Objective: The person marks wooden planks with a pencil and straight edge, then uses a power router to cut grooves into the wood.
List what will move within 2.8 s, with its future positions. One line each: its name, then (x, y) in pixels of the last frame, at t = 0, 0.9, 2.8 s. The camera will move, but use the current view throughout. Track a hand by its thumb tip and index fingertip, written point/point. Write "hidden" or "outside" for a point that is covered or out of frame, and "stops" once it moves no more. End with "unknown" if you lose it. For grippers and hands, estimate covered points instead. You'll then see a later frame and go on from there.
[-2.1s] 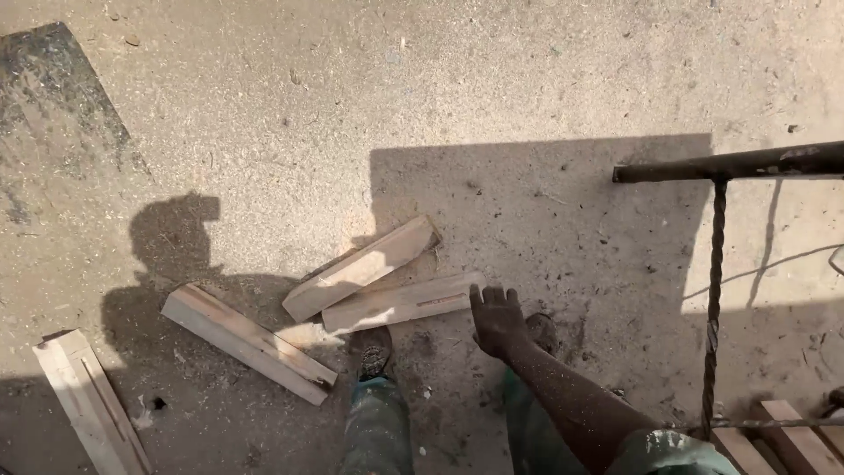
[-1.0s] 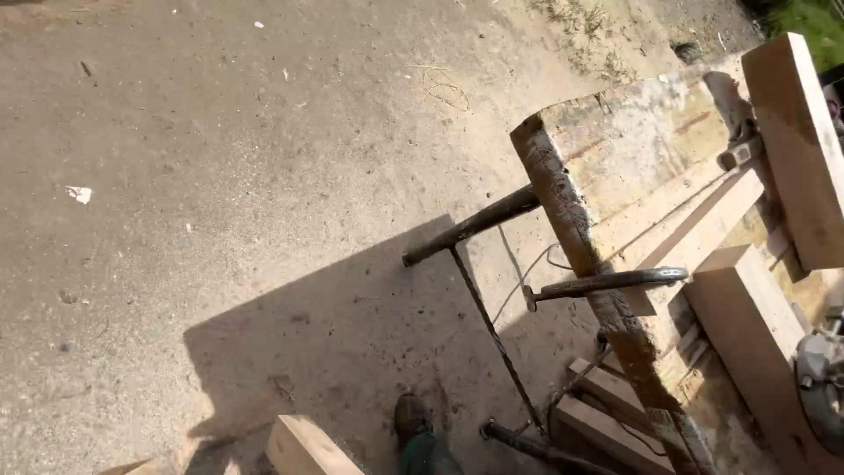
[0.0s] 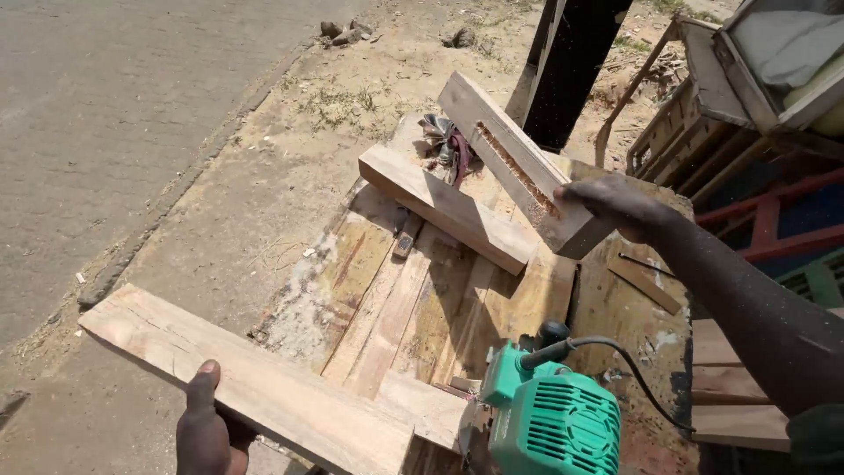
pale wooden plank: (251, 383) (486, 187) hidden
left hand: (210, 365)/(230, 362) (481, 283)/(485, 277) outside
right hand: (557, 191)/(575, 196) (528, 197)/(502, 222) outside

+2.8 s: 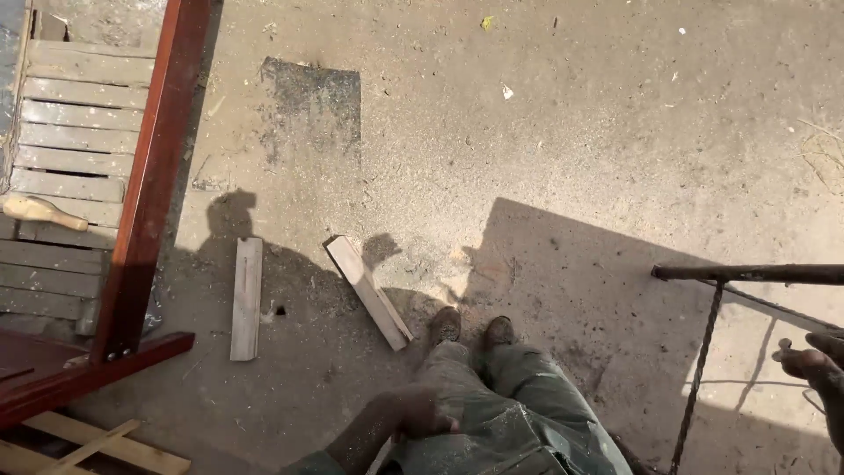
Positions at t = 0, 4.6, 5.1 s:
long wooden plank: (369, 293) outside outside
right hand: (801, 352)/(788, 361) outside outside

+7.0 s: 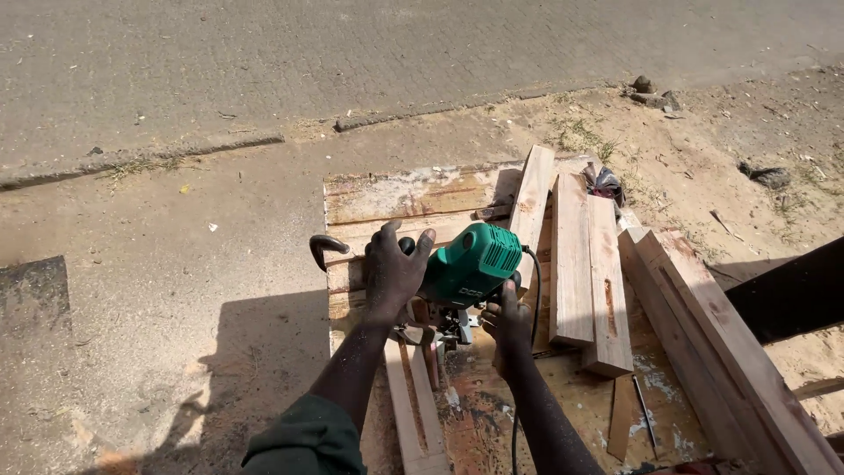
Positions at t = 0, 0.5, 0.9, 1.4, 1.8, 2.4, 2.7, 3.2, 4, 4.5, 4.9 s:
green power router: (468, 270) (464, 274) (414, 348) (416, 336) (409, 325) (408, 315) (411, 318) (412, 323) (410, 320) (408, 316) (407, 311)
left hand: (430, 235)/(403, 233) (394, 260)/(384, 275) (335, 336)/(335, 364) (336, 344)/(344, 351) (328, 332)/(338, 329) (336, 328)/(342, 325) (338, 323)/(345, 325) (336, 315)/(336, 340) (339, 311)/(334, 338) (337, 307)/(333, 332) (337, 301)/(333, 328)
right hand: (509, 283)/(490, 297) (507, 271)/(505, 283) (453, 302)/(457, 326) (474, 325)/(473, 334) (458, 311)/(460, 327) (457, 307)/(460, 317) (456, 309)/(457, 325) (455, 307)/(456, 323) (453, 309)/(456, 321) stops

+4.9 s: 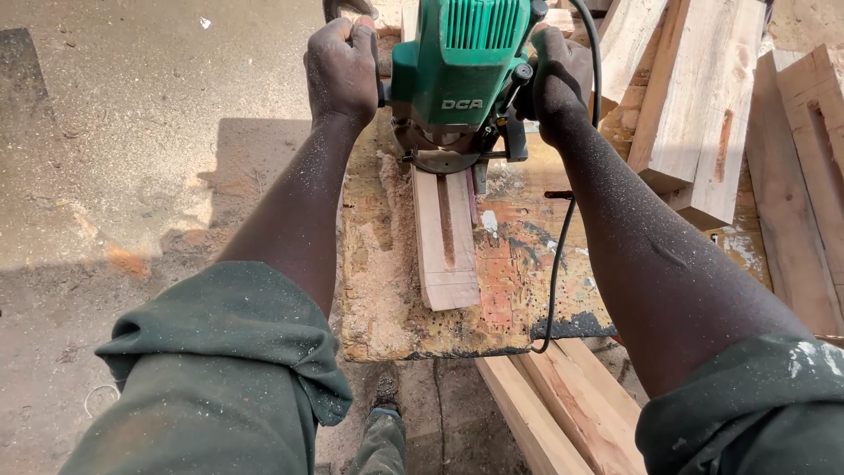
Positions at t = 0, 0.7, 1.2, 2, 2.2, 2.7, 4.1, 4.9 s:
green power router: (460, 70) (464, 85) (467, 117) (474, 211) (477, 222) (479, 249) (481, 189) (472, 107)
left hand: (363, 16)/(354, 60) (358, 46)/(355, 81) (359, 79)/(353, 114) (357, 170)/(358, 204) (358, 185)/(357, 219) (360, 204)/(360, 241) (365, 150)/(366, 183) (366, 64)/(362, 101)
right hand: (540, 39)/(539, 62) (541, 53)/(551, 83) (551, 87)/(547, 115) (561, 186)/(568, 213) (567, 198)/(569, 223) (571, 225)/(564, 250) (565, 161)/(558, 189) (551, 71)/(556, 98)

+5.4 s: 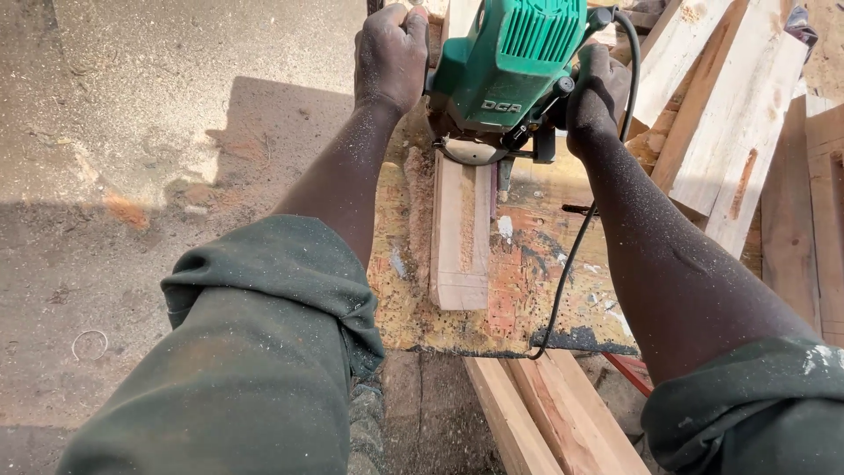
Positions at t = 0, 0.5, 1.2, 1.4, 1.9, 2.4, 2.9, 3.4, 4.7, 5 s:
green power router: (509, 70) (514, 35) (514, 109) (509, 163) (509, 253) (504, 258) (502, 256) (506, 195) (508, 56) (521, 41)
left hand: (416, 8)/(403, 45) outside/(408, 20) (407, 57)/(411, 91) (400, 114)/(401, 147) (392, 202)/(389, 236) (387, 213)/(385, 243) (396, 206)/(392, 237) (399, 154)/(395, 180) (409, 5)/(415, 27) outside/(413, 23)
right hand: (584, 56)/(582, 76) (590, 11)/(579, 35) (593, 96)/(592, 117) (598, 146)/(590, 171) (587, 241)/(591, 258) (594, 245)/(592, 263) (589, 236)/(593, 263) (593, 173)/(592, 188) (582, 46)/(564, 61) (585, 28)/(575, 39)

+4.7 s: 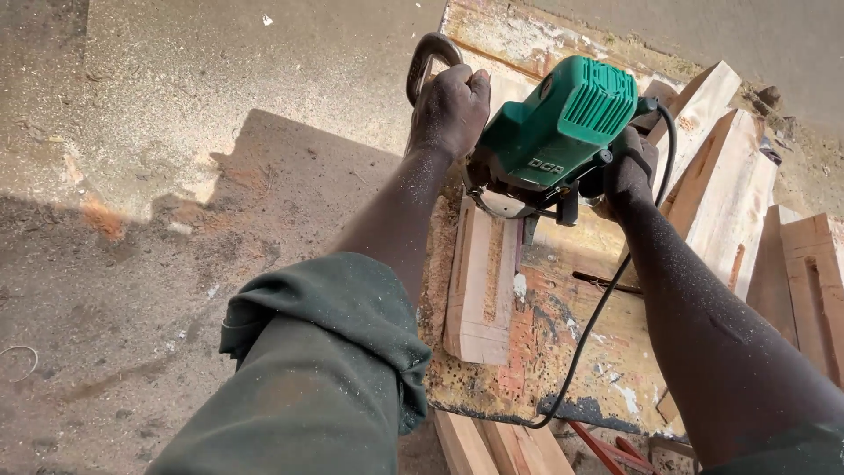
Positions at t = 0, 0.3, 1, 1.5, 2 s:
green power router: (557, 129) (571, 119) (561, 124) (552, 131) (548, 180)
left hand: (481, 70)/(478, 91) (485, 64)/(478, 86) (486, 61)/(476, 91) (481, 72)/(476, 95) (465, 123)/(459, 152)
right hand: (620, 132)/(602, 143) (626, 118)/(614, 125) (624, 123)/(615, 129) (618, 132)/(605, 144) (617, 186)/(617, 203)

